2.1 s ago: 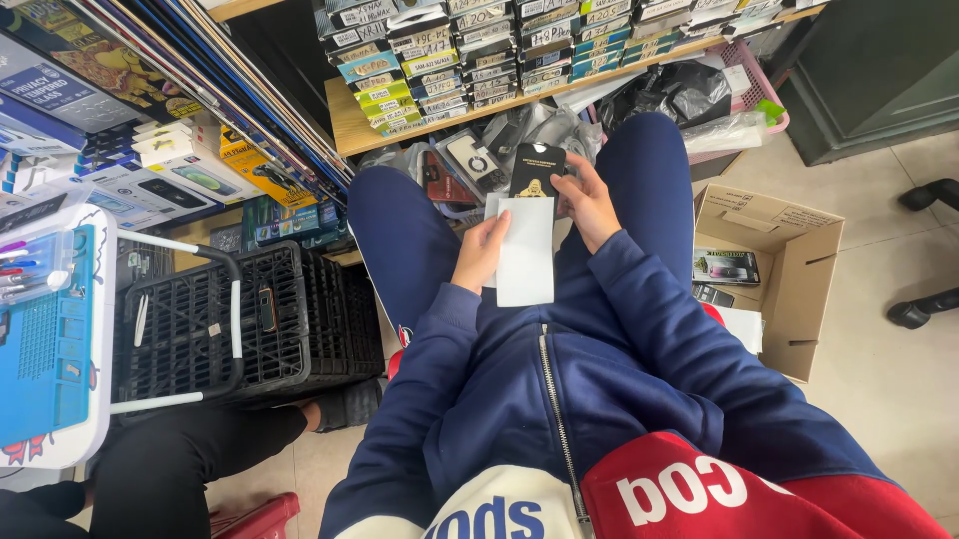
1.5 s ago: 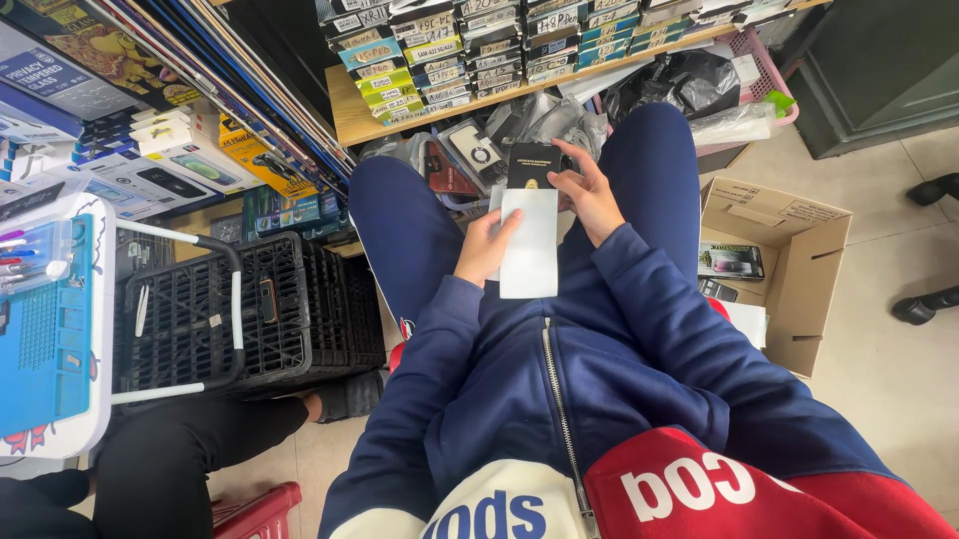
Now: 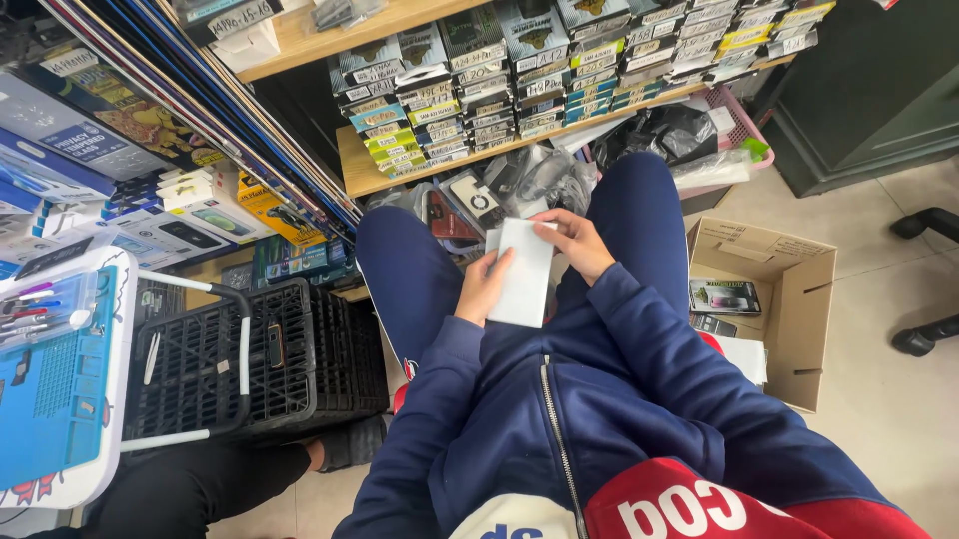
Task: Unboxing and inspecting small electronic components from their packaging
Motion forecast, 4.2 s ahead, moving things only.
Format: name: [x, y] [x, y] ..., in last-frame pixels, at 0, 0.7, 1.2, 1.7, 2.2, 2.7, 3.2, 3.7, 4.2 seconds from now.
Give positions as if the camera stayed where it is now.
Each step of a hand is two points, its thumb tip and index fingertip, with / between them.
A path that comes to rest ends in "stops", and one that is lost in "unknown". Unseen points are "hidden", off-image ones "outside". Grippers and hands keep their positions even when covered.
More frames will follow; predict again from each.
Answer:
white paper sleeve: [523, 273] [711, 186] [739, 341] [740, 358] stops
white paper sleeve: [493, 243] [513, 273] [527, 273] [510, 270] [516, 272] [520, 273] [520, 270] [515, 274] [513, 285]
black screen protector with gold logo: hidden hidden hidden hidden hidden hidden [540, 209] [549, 210] [530, 227]
left hand: [520, 249]/[520, 252] [521, 255]/[533, 255] [537, 253]/[553, 251] [505, 254]/[508, 233] [525, 259]/[525, 249] [530, 262]/[532, 267] [527, 256]/[532, 261] [514, 253]/[522, 258] [513, 248]/[515, 264]
right hand: [534, 228]/[532, 220] [741, 186]/[740, 183] [765, 346]/[776, 343] [757, 279]/[778, 282] [531, 224]/[523, 236] [525, 239]/[530, 243] [538, 215]/[536, 221] [570, 198]/[565, 210] [536, 222]/[531, 193]

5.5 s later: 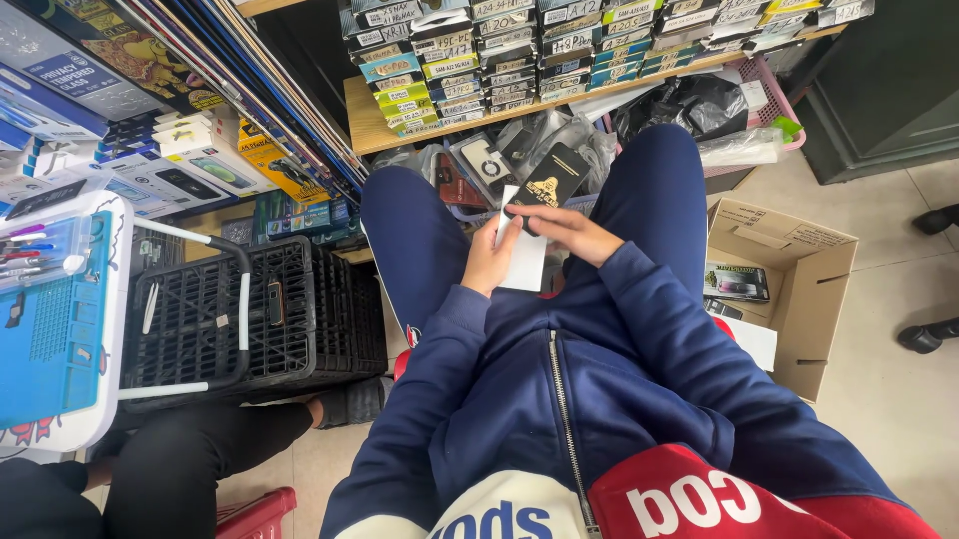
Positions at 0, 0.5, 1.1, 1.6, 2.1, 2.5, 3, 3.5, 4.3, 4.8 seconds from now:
black screen protector with gold logo: [548, 184] [544, 181] [538, 182] [521, 175] [543, 186] [546, 188] [548, 191] [549, 203] [553, 191] [531, 192]
right hand: [528, 220]/[514, 207] [523, 222]/[508, 204] [533, 206]/[520, 192] [528, 228]/[512, 221] [561, 183]/[571, 149] [538, 199]/[528, 183] [522, 231]/[508, 207] [530, 230]/[515, 202] [544, 212]/[529, 194] [524, 225]/[504, 204]

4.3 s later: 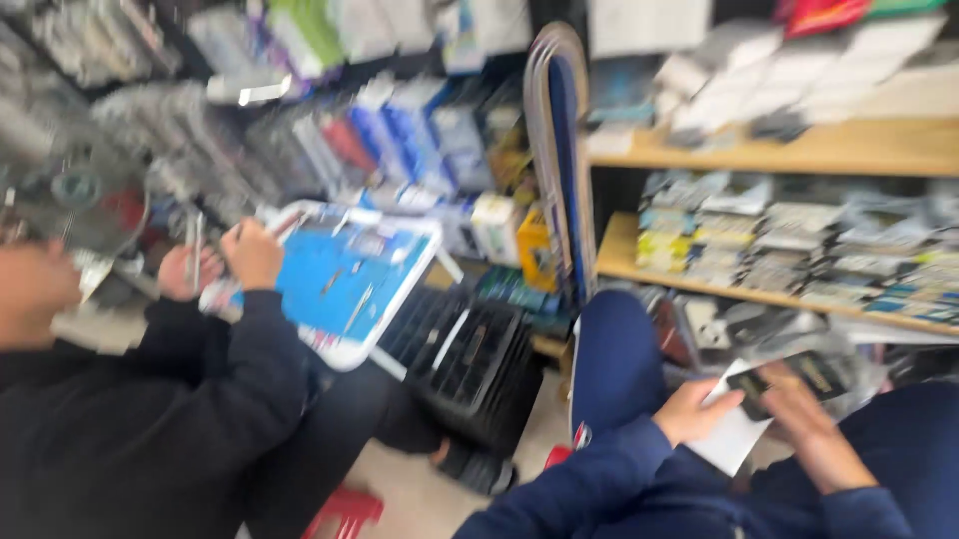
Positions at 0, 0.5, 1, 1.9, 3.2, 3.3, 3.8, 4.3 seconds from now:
white paper sleeve: [731, 425] [702, 416] [712, 424] [708, 407] [719, 423] [721, 415] [728, 419] [733, 423]
black screen protector with gold logo: [787, 383] [760, 372] [751, 382] [748, 349] [778, 381] [791, 382] [826, 363] [797, 372]
left hand: [739, 396]/[740, 400] [715, 382]/[715, 394] [714, 399]/[718, 387] [718, 369]/[719, 379] [744, 386]/[745, 402] [736, 389]/[735, 400] [742, 398]/[740, 403] [744, 399]/[744, 406]
right hand: [770, 397]/[758, 374] [742, 398]/[726, 369] [744, 388]/[751, 366] [737, 399]/[722, 387] [785, 374]/[778, 368] [801, 374]/[795, 371] [831, 367]/[824, 372] [804, 369]/[816, 353]

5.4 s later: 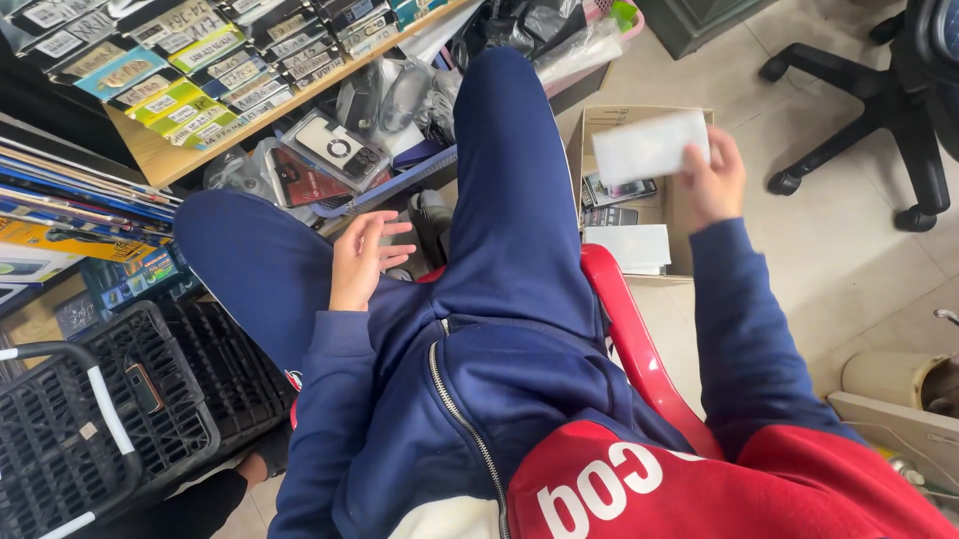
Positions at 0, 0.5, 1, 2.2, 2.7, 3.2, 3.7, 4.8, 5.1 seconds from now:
white paper sleeve: [650, 147] [627, 245] [625, 243] hidden hidden hidden hidden hidden hidden
stack of white paper sleeves: [629, 253] [629, 253] [634, 245] [655, 197] [535, 125] [397, 159] [396, 166] [245, 271] [245, 277]
screen protector retail box: [619, 187] [619, 187] [619, 187] [619, 187] [619, 187] [619, 180] [622, 186] [363, 165] [377, 225]
left hand: [380, 218]/[395, 215] [388, 219]/[403, 215] [392, 215]/[407, 212] [404, 212]/[420, 208] [537, 220]/[555, 221] [395, 159]/[422, 171] [399, 143]/[409, 156] [215, 246]/[211, 240] [227, 241]/[214, 236]
right hand: [688, 144]/[700, 128] [648, 250]/[673, 242] [636, 244]/[667, 248] [649, 206]/[667, 187] [523, 199]/[509, 165] [609, 200]/[617, 181] [604, 215]/[594, 182] [338, 224]/[372, 129] [378, 276]/[376, 191]

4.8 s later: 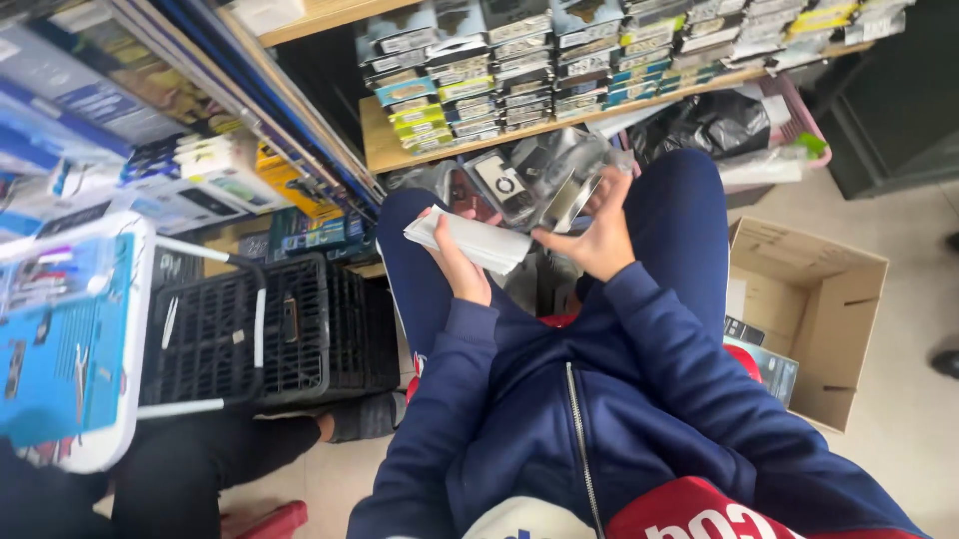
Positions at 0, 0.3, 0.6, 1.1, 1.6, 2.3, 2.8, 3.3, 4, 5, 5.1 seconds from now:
stack of white paper sleeves: [469, 240] [475, 240] [496, 239] [493, 231] [488, 235] [491, 234] [492, 238] [510, 231] hidden hidden hidden
screen protector retail box: [577, 199] [554, 251] [558, 268] [549, 280] [543, 281] [541, 283] [543, 283] [545, 286] [561, 268] [570, 278] [570, 278]
left hand: [441, 215]/[433, 211] [449, 216]/[436, 209] [482, 213]/[457, 199] [493, 210]/[462, 186] [485, 209]/[454, 194] [496, 211]/[463, 187] [496, 219]/[469, 194] [529, 219]/[501, 190] [536, 221]/[544, 196] [536, 232]/[543, 225] [535, 233]/[543, 225]
right hand: [535, 235]/[599, 175] [536, 291]/[568, 224] [539, 299]/[560, 231] [534, 297]/[542, 224] [536, 301]/[534, 241] [535, 296]/[531, 240] [534, 292]/[532, 237] [529, 293]/[531, 241] [564, 224]/[550, 219] [582, 213]/[565, 211] [582, 214]/[565, 216]

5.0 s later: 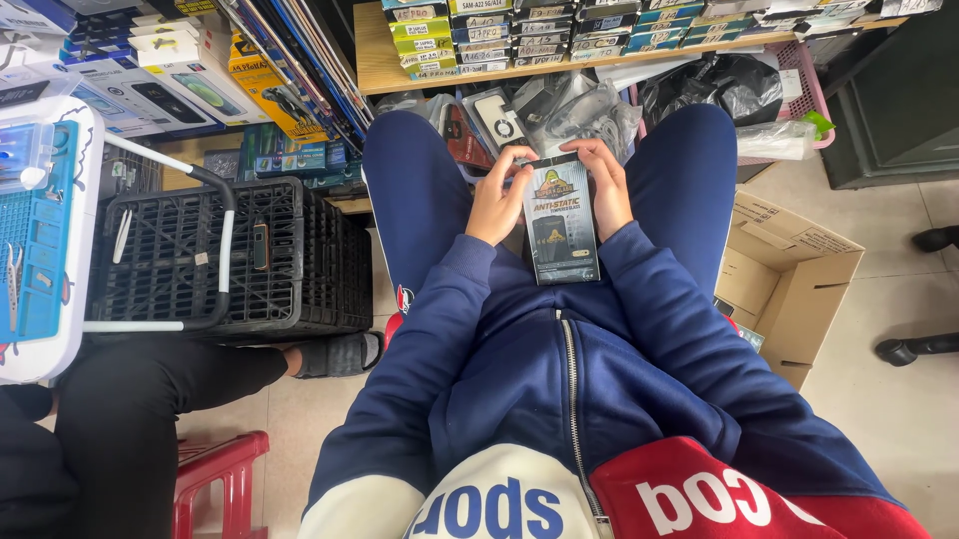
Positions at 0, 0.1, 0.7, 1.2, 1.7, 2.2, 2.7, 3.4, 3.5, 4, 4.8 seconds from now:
screen protector retail box: [560, 222] [561, 222] [560, 226] [559, 225] [560, 190] [547, 157] [463, 121] [360, 52] [365, 53] stops
left hand: [527, 170]/[535, 162] [525, 171]/[535, 162] [521, 172]/[531, 173] [542, 179]/[541, 166] [549, 170]/[532, 135] [523, 161]/[504, 136] [422, 123]/[421, 137] [370, 79]/[347, 79] [380, 72]/[358, 79] [381, 61]/[377, 81] [415, 79]/[402, 62]
right hand: [579, 150]/[560, 148] [578, 152]/[560, 153] [564, 159]/[560, 160] [581, 145]/[562, 152] [609, 149]/[585, 163] [603, 143]/[586, 158] [579, 149]/[556, 154] [554, 172]/[544, 176] [552, 175]/[543, 178] [551, 184]/[542, 182] [594, 165]/[590, 160]

